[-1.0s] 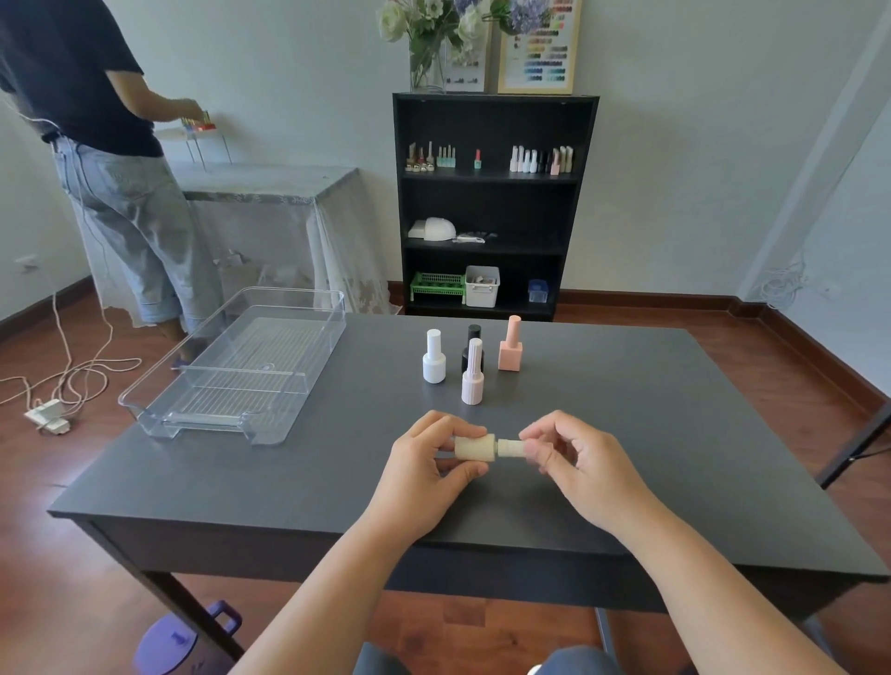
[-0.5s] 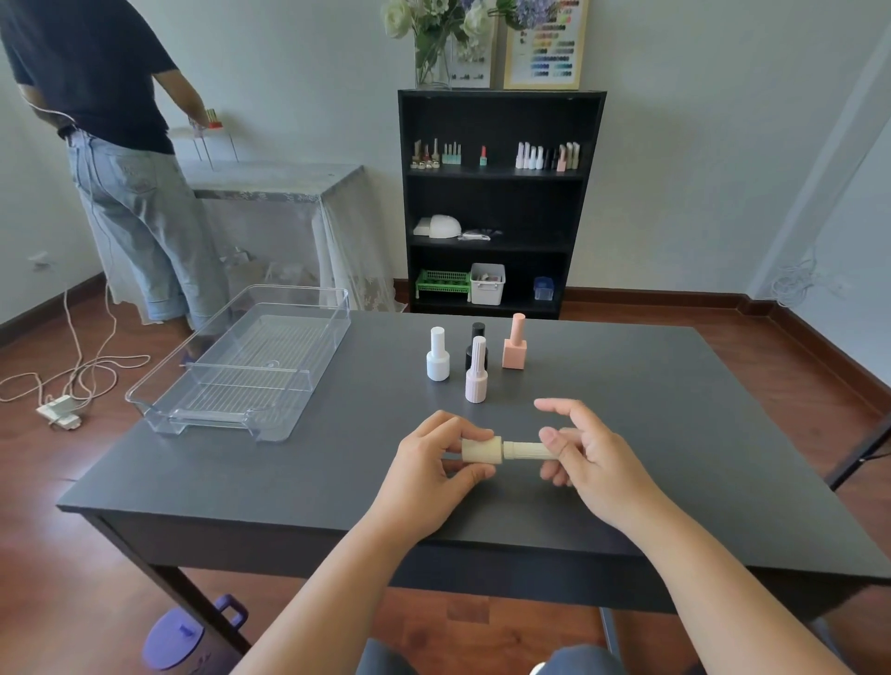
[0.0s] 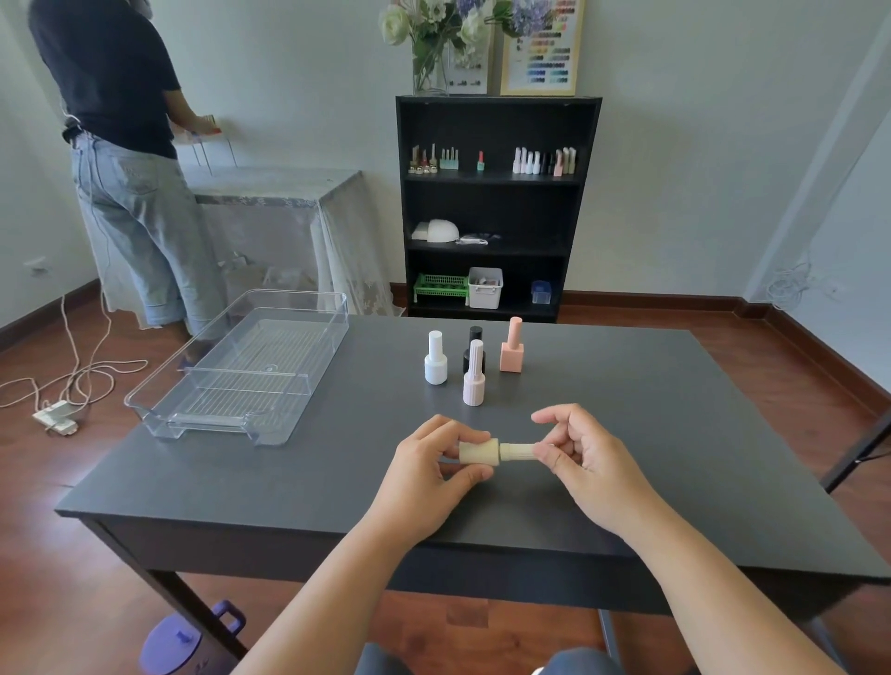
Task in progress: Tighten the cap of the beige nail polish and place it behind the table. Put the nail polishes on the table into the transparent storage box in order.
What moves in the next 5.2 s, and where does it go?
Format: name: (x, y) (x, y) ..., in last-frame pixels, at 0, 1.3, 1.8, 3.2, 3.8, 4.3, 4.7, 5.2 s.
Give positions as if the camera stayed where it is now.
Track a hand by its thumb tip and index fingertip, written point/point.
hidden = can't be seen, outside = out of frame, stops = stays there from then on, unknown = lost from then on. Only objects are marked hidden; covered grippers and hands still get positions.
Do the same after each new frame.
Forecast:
beige nail polish bottle: (489, 452) (422, 411) (395, 394) (255, 303) stops
pale pink nail polish bottle: (473, 381) (473, 381) (459, 379) (280, 305) (272, 304) stops
white nail polish bottle: (436, 363) (436, 363) (436, 363) (436, 363) (436, 363) (436, 363) (423, 353) (291, 307)
black nail polish bottle: (471, 349) (471, 349) (471, 349) (471, 349) (471, 349) (471, 349) (468, 356) (337, 281)
left hand: (487, 470)/(488, 444) (435, 428)/(421, 402) (399, 371)/(396, 360) (248, 278)/(260, 270) (241, 243)/(254, 212) (432, 338)/(438, 315) (423, 337)/(432, 316) (284, 290)/(287, 282)
right hand: (533, 444)/(532, 423) (482, 348)/(484, 334) (458, 350)/(460, 353) (276, 277)/(276, 278) (305, 245)/(292, 216) (474, 324)/(465, 301) (469, 343)/(454, 331) (351, 276)/(340, 264)

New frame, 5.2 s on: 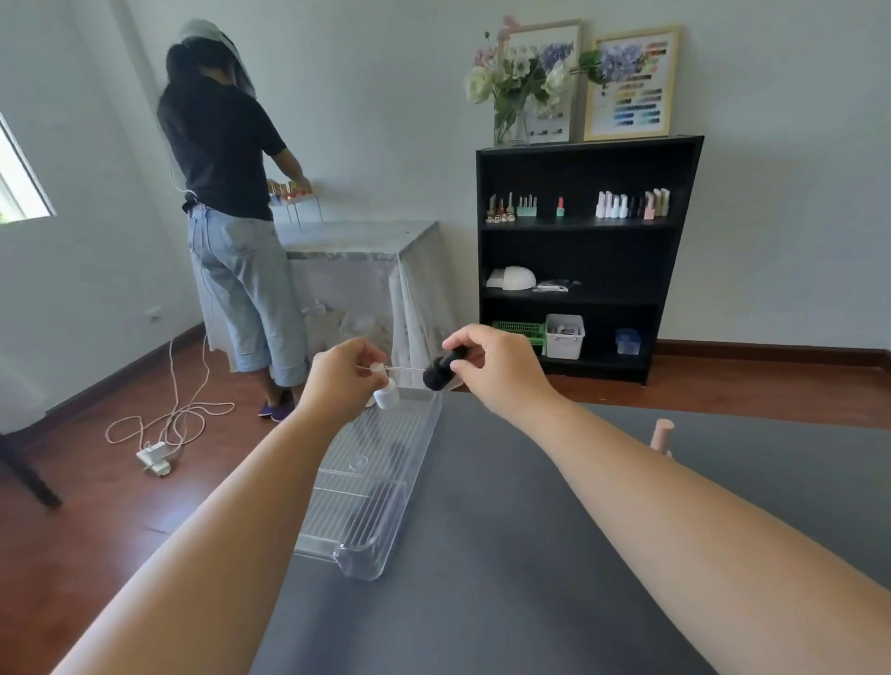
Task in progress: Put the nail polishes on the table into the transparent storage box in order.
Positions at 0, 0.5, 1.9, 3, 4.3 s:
black nail polish bottle: (441, 372) (404, 393) stops
square peach nail polish bottle: (660, 444) (660, 444) (660, 444) (620, 442) (416, 391)
left hand: (379, 375)/(383, 367) (372, 381)/(377, 363) (388, 410)/(400, 409) (358, 481)/(368, 472) (362, 479)/(374, 458)
right hand: (458, 366)/(446, 352) (411, 378)/(396, 370) (516, 393)/(491, 377) (633, 415)/(608, 400) (425, 367)/(405, 363)

